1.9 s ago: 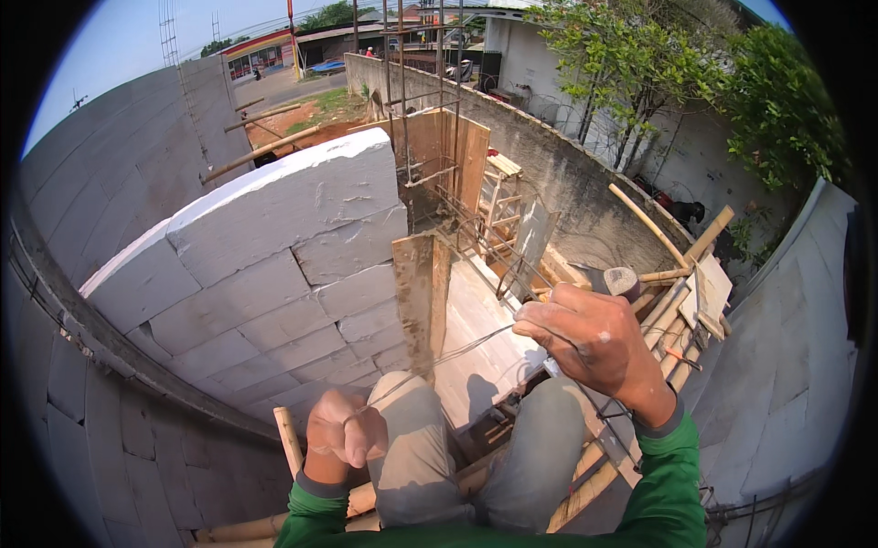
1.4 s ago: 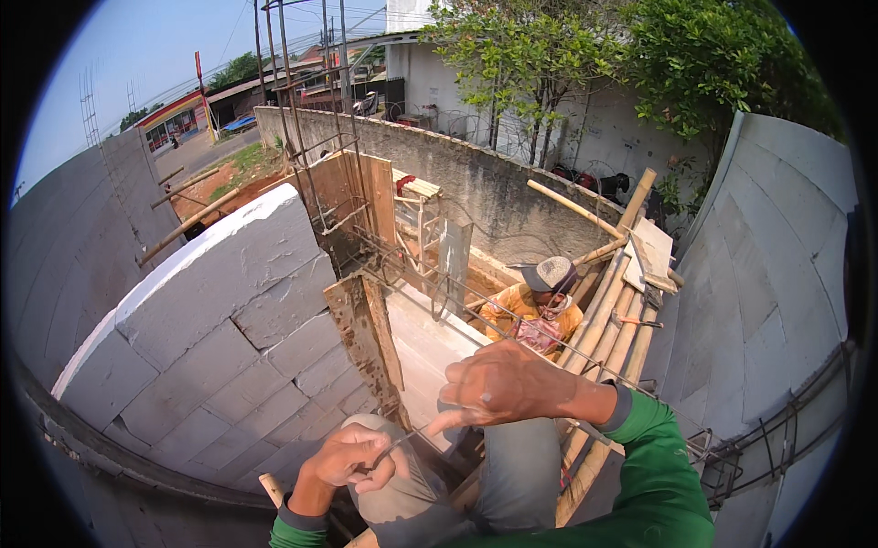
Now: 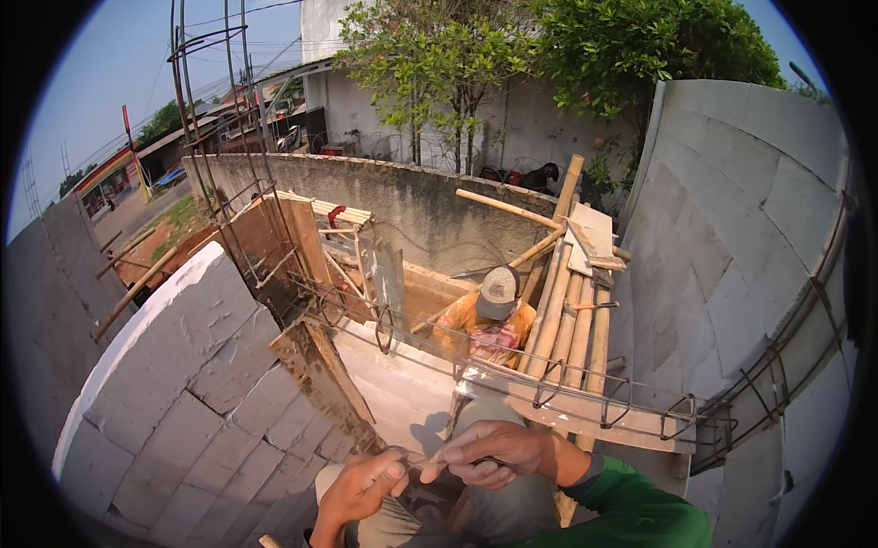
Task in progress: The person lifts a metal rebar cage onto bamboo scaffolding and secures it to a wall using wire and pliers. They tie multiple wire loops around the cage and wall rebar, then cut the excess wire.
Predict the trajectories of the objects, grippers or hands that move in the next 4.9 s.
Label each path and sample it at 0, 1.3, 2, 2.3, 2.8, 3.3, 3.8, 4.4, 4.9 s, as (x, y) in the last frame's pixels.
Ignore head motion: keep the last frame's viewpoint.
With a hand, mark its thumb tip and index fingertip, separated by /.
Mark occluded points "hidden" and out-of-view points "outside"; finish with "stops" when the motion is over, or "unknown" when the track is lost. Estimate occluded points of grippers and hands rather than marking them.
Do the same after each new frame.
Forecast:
long steel rebar cage: (469, 371) (469, 371) (469, 371) (469, 371) (469, 371) (469, 371) (540, 389) (542, 382) (548, 385)
bundle of thin tie wire: (418, 463) (427, 444) (421, 442) (419, 437) (408, 422) (659, 422) outside (566, 481) (612, 493)
left hand: (404, 467)/(415, 458) (409, 433)/(408, 427) (412, 445)/(416, 420) (427, 437)/(429, 422) (385, 430)/(394, 429) (438, 386)/(438, 360) (530, 374)/(527, 348) (533, 374)/(523, 351) (523, 378)/(519, 352)
right hand: (451, 447)/(425, 471) (410, 462)/(402, 428) (407, 462)/(411, 445) (415, 448)/(413, 450) (442, 394)/(425, 396) (679, 414)/(671, 398) (702, 544)/(700, 544) (574, 475)/(566, 478) (557, 528)/(546, 528)

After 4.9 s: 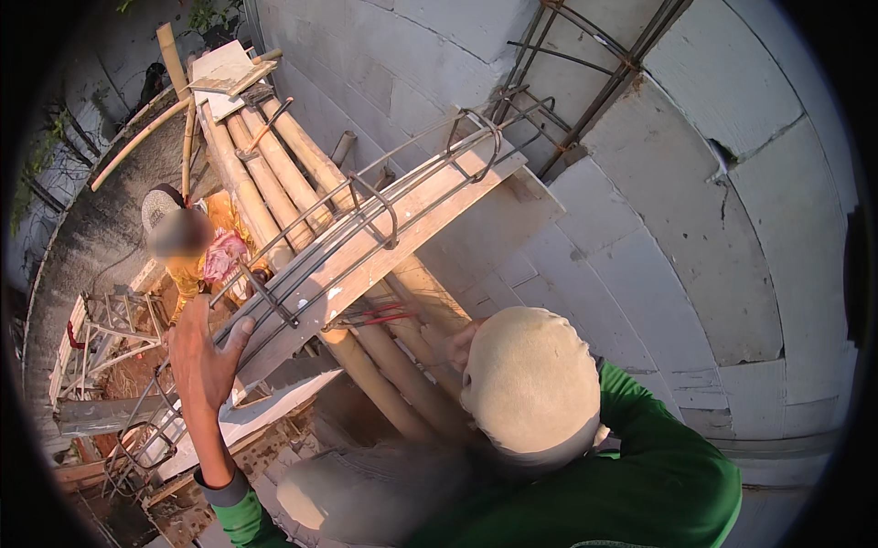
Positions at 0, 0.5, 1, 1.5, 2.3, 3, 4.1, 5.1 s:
long steel rebar cage: (274, 288) (360, 217) (360, 217) (360, 217) (341, 237) (349, 239) (330, 273) (320, 247)
bundle of thin tie wire: (486, 288) (539, 247) (516, 225) (489, 197) (505, 192) (530, 194) (566, 102) (591, 132)
left hand: (245, 320)/(210, 301) (191, 334)/(181, 321) (187, 360)/(174, 349) (246, 191)/(238, 183) (525, 120)/(514, 116) (526, 113)/(525, 109) (536, 122)/(531, 121) (536, 108)/(520, 102)
right hand: (480, 374)/(471, 380) (536, 208)/(523, 203) (515, 180)/(506, 175) (496, 159)/(487, 152) (515, 147)/(500, 148) (534, 151)/(523, 157) (560, 90)/(566, 88) (517, 269)/(517, 278)

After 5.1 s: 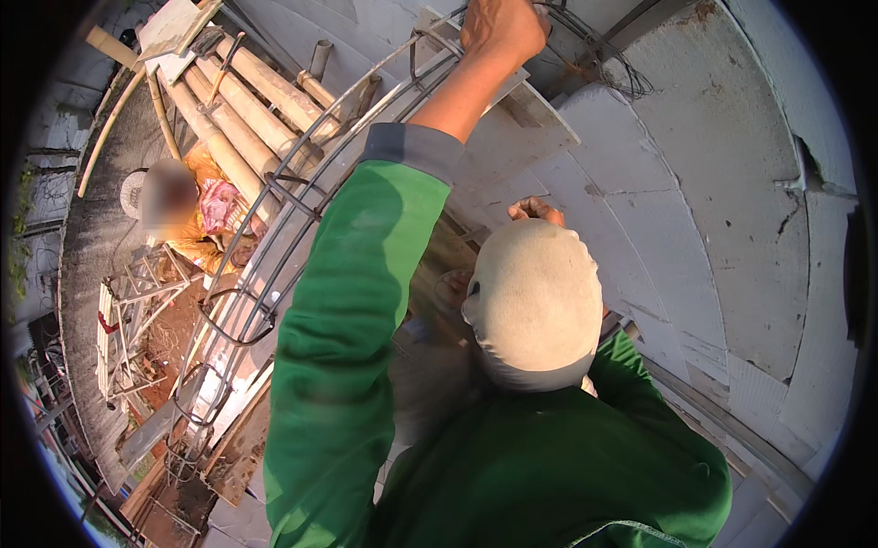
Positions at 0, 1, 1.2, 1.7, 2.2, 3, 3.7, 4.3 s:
long steel rebar cage: (288, 212) (252, 207) (252, 203) (258, 210) (278, 204) (319, 203) (386, 189) (409, 189)
red-handled pliers: hidden hidden hidden hidden hidden (708, 157) outside outside
left hand: (540, 9)/outside (534, 2)/outside outside (536, 3)/outside (537, 12)/(529, 5) (541, 28)/(537, 6) (555, 29)/(534, 7) (557, 32)/(541, 6)
right hand: (520, 206)/(521, 214) (379, 345)/(367, 335) (387, 336)/(376, 323) (372, 273)/(367, 259) (377, 294)/(370, 285) (677, 191)/(676, 206) unknown

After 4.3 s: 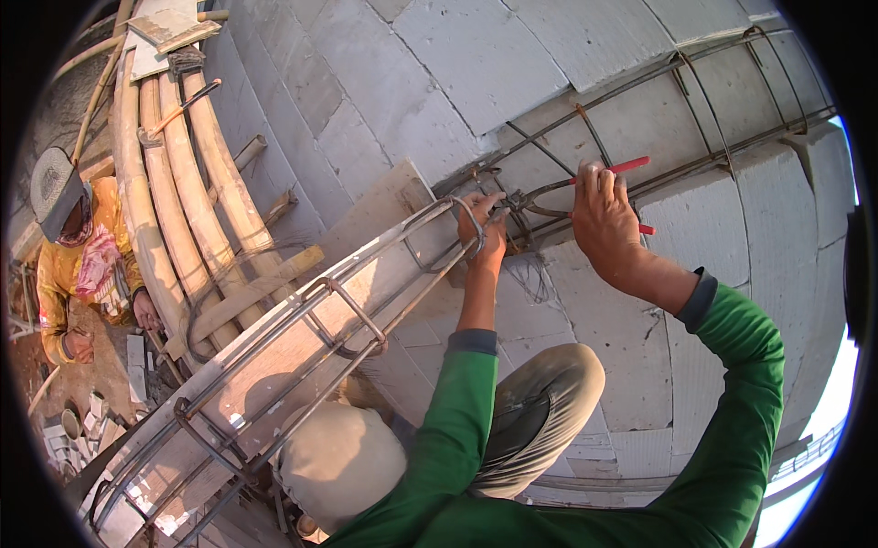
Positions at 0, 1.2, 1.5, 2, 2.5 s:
left hand: (501, 216)/(500, 195) (507, 212)/(499, 193) (491, 197)/(481, 189) stops

